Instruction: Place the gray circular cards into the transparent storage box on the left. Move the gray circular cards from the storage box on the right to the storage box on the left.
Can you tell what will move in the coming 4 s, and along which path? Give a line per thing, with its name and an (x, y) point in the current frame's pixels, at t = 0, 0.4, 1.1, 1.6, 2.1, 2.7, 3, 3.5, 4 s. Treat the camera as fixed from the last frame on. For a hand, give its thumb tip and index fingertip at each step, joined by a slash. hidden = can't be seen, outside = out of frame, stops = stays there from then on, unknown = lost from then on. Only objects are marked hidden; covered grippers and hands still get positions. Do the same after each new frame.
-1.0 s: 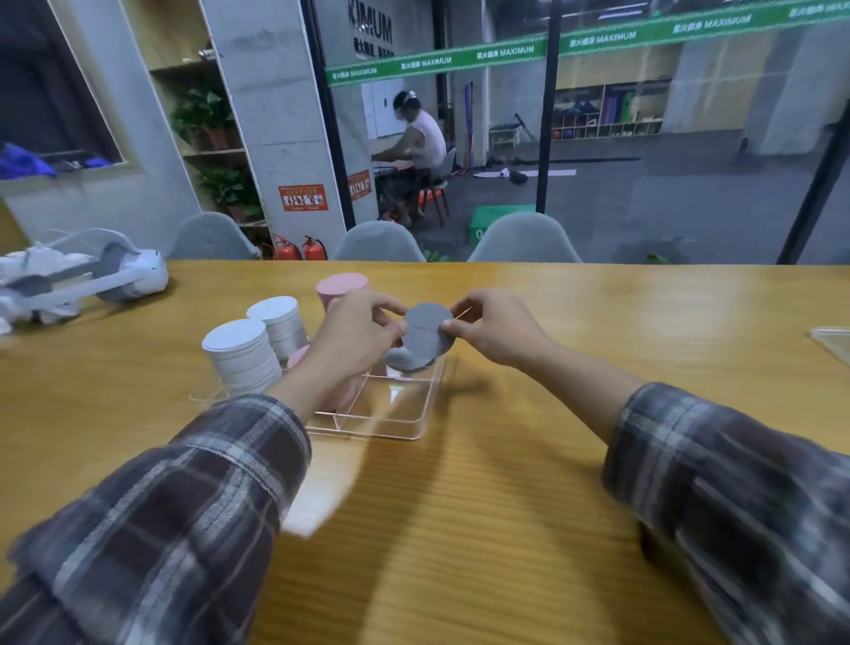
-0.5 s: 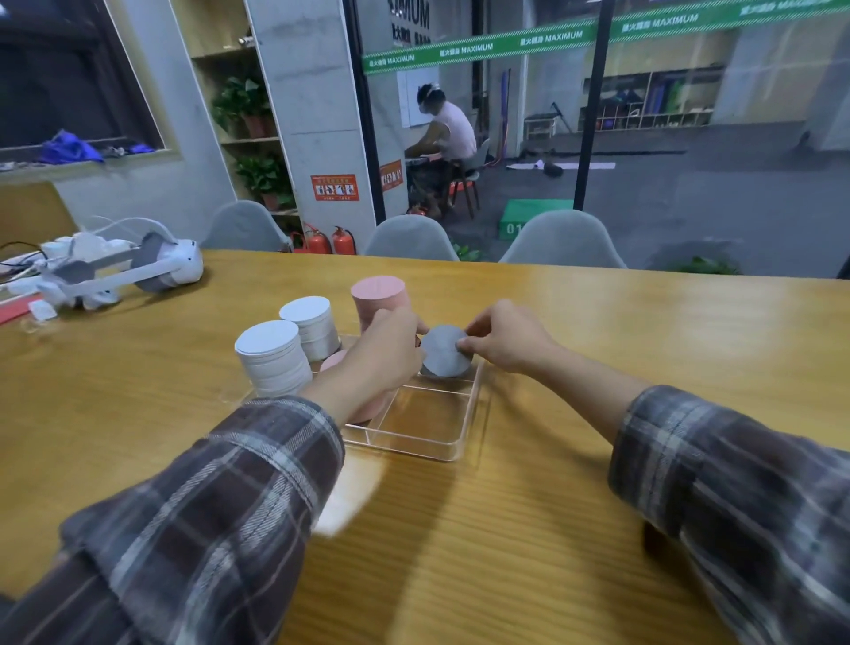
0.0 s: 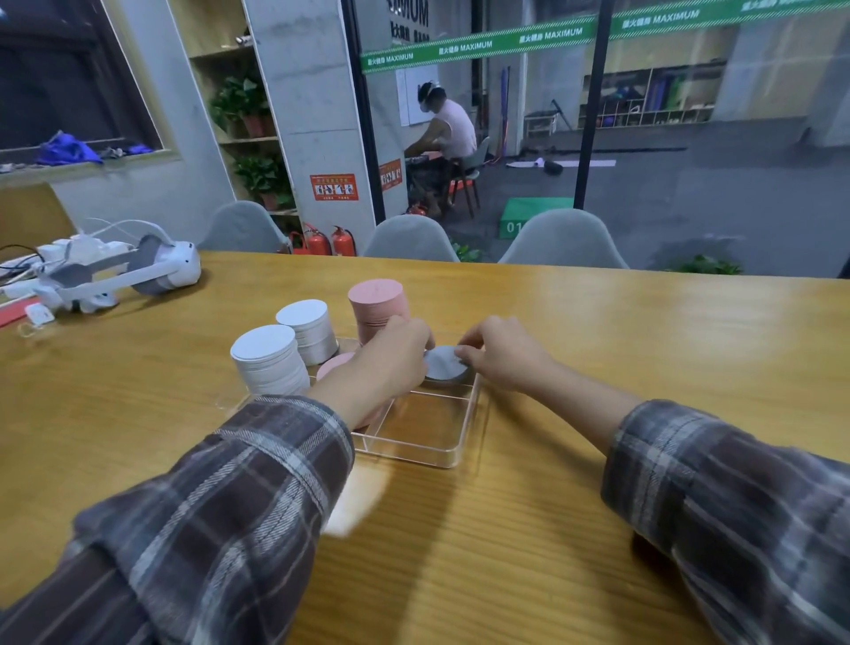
small stack of gray circular cards: hidden hidden outside outside outside (773, 428) (575, 379) (441, 349) (436, 358)
left hand: (420, 356)/(428, 340) (527, 365)/(524, 347) outside outside outside (649, 432)/(643, 414) (499, 421)/(493, 393) (461, 441)/(444, 427) (462, 439)/(442, 424)
right hand: (458, 347)/(460, 350) (557, 376)/(556, 343) outside outside outside (746, 456)/(747, 402) (561, 401)/(569, 358) (430, 364)/(441, 326) (421, 368)/(438, 337)

